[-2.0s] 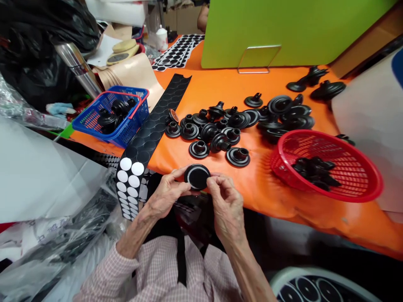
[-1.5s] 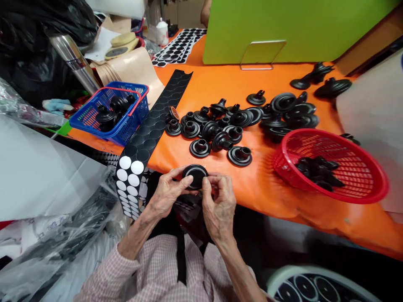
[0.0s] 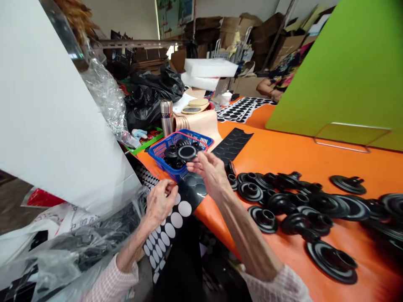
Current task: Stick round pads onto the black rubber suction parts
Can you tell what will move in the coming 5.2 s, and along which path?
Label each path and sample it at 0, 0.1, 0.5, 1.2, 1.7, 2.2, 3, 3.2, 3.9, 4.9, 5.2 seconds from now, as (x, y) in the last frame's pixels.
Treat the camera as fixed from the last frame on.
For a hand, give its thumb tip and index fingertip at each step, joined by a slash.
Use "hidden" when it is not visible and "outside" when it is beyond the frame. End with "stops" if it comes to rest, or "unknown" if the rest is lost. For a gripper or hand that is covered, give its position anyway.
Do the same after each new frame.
black rubber suction part: (232, 181) (232, 181) (232, 181) (232, 181) (232, 179) (232, 203) (243, 233) (243, 232) (235, 230) (189, 147) (189, 147)
round black pad: hidden hidden (192, 199) (192, 206) (241, 216) (251, 242) (242, 232) (241, 231) (235, 231) (189, 147) (189, 147)
left hand: (175, 186)/(175, 185) (176, 188)/(174, 188) (185, 196)/(187, 197) (194, 203)/(189, 206) (235, 182)/(231, 175) (232, 195)/(233, 199) (250, 245)/(256, 224) (250, 245)/(257, 226) (248, 237)/(247, 226) (171, 169)/(168, 175) (183, 203)/(180, 201)
right hand: (199, 149)/(200, 155) (199, 157)/(198, 159) (190, 201)/(189, 193) (200, 212)/(193, 206) (264, 226)/(258, 228) (277, 251)/(278, 234) (269, 243)/(263, 247) (268, 242)/(260, 246) (257, 241)/(254, 245) (196, 159)/(195, 162) (190, 210)/(190, 202)

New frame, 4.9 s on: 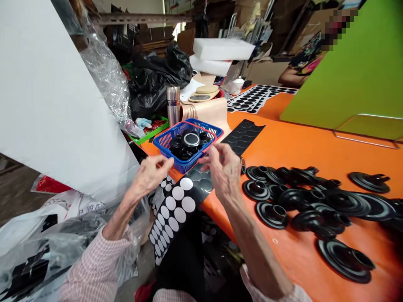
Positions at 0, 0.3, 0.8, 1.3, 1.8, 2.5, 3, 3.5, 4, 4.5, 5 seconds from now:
black rubber suction part: (256, 190) (256, 190) (256, 190) (256, 190) (256, 190) (252, 213) (257, 233) (255, 234) (248, 230) (234, 223) (195, 146)
round black pad: hidden (200, 201) (202, 195) (200, 213) (277, 231) (280, 241) (257, 233) (254, 233) (247, 230) (234, 224) (195, 146)
left hand: (179, 161)/(175, 167) (189, 197)/(187, 194) (193, 196)/(196, 191) (209, 212)/(202, 217) (268, 208)/(264, 201) (264, 217)/(266, 212) (264, 243)/(267, 224) (265, 242)/(267, 226) (264, 238)/(256, 222) (246, 225)/(244, 215) (180, 155)/(176, 165)
right hand: (207, 151)/(205, 154) (197, 203)/(197, 196) (200, 199)/(200, 199) (211, 224)/(203, 215) (303, 247)/(290, 248) (319, 260)/(309, 267) (290, 249)/(280, 254) (283, 247)/(275, 253) (273, 245)/(270, 250) (255, 230)/(249, 233) (209, 144)/(207, 149)

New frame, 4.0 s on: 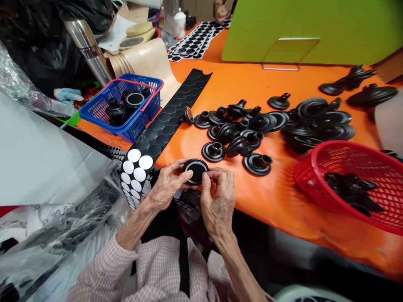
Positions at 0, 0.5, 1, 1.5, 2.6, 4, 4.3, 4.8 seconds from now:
black rubber suction part: (196, 171) (186, 171) (131, 110) stops
black rubber suction part: (213, 151) (213, 151) (213, 151) (213, 151) (213, 151) (204, 171) (203, 171) (200, 172)
round black pad: (196, 172) (186, 171) (131, 110) stops
round black pad: hidden hidden hidden (146, 152) (225, 165) (206, 172) (204, 172) (201, 173)
left hand: (197, 172)/(196, 162) (183, 167)/(186, 160) (103, 122)/(107, 136) (135, 152)/(138, 154) (203, 151)/(198, 141) (201, 179)/(209, 162) (201, 179)/(209, 163) (202, 171)/(207, 163)
right hand: (207, 174)/(205, 179) (192, 169)/(192, 173) (126, 97)/(132, 105) (141, 149)/(143, 146) (231, 171)/(226, 178) (219, 173)/(214, 178) (218, 174)/(214, 179) (214, 174)/(211, 179)

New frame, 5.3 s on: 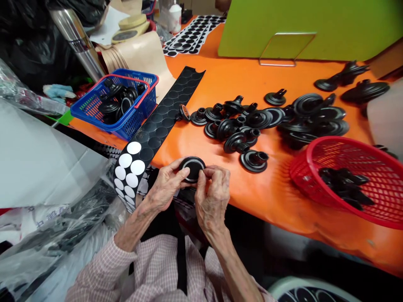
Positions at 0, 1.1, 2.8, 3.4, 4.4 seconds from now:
black rubber suction part: (184, 112) (184, 112) (184, 114) (202, 167) (204, 172)
round black pad: hidden (144, 157) (212, 169) (218, 175) (206, 172)
right hand: (204, 172)/(200, 176) (144, 158)/(143, 152) (221, 168)/(218, 173) (229, 171)/(227, 175) (217, 171)/(214, 175)

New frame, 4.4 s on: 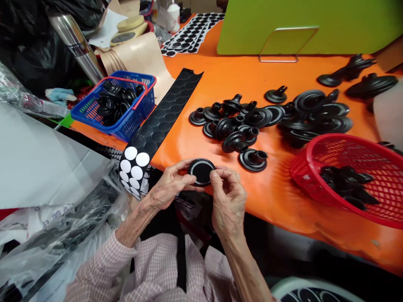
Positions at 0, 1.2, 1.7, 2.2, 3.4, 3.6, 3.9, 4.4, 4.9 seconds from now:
black rubber suction part: (201, 172) (170, 156) (104, 118) (104, 118) hidden hidden hidden hidden hidden
black rubber suction part: (198, 117) (198, 117) (198, 117) (198, 117) (198, 117) (199, 115) (194, 134) (197, 167) (201, 175)
round black pad: (202, 172) (171, 156) (105, 119) (105, 119) hidden hidden hidden hidden hidden
round black pad: hidden hidden hidden (143, 152) (215, 152) (218, 167) (217, 176) (211, 177) (202, 176)
long strip of adhesive pads: (150, 136) (150, 136) (150, 136) (141, 138) (150, 134) stops
left hand: (201, 177)/(202, 162) (169, 153)/(173, 145) (111, 141)/(111, 149) unknown
right hand: (214, 171)/(211, 175) (177, 151)/(181, 162) (123, 117)/(127, 124) (132, 151)/(132, 145) (224, 155)/(219, 163) (230, 169)/(227, 173) (230, 179)/(226, 177) (224, 176)/(222, 180) (215, 177)/(211, 183)

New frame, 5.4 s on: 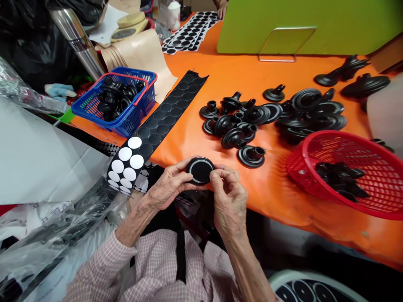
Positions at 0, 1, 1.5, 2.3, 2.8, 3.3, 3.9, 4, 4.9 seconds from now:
black rubber suction part: (200, 170) (192, 168) (132, 114) (114, 109) (114, 109) hidden hidden hidden hidden
black rubber suction part: (233, 138) (233, 138) (233, 138) (233, 138) (233, 138) (233, 138) (232, 141) (222, 142) (212, 169)
round black pad: (201, 171) (192, 169) (133, 114) (114, 109) (114, 109) hidden hidden hidden hidden
round black pad: hidden hidden hidden (149, 157) (163, 151) (202, 170) (251, 190) (245, 189) (214, 170)
long strip of adhesive pads: (152, 130) (152, 130) (152, 130) (147, 136) (145, 135) (154, 127) stops
left hand: (198, 176)/(206, 161) (195, 168)/(195, 161) (118, 101)/(123, 98) (137, 158)/(142, 156) (128, 153)/(128, 154) (199, 166)/(198, 169) (237, 138)/(234, 136) (226, 133)/(224, 135) (212, 177)/(218, 160)
right hand: (214, 171)/(210, 177) (203, 171)/(206, 168) (123, 96)/(135, 111) (145, 157)/(150, 152) (167, 152)/(164, 156) (205, 176)/(204, 172) (262, 194)/(252, 191) (254, 194)/(248, 186) (229, 170)/(221, 175)

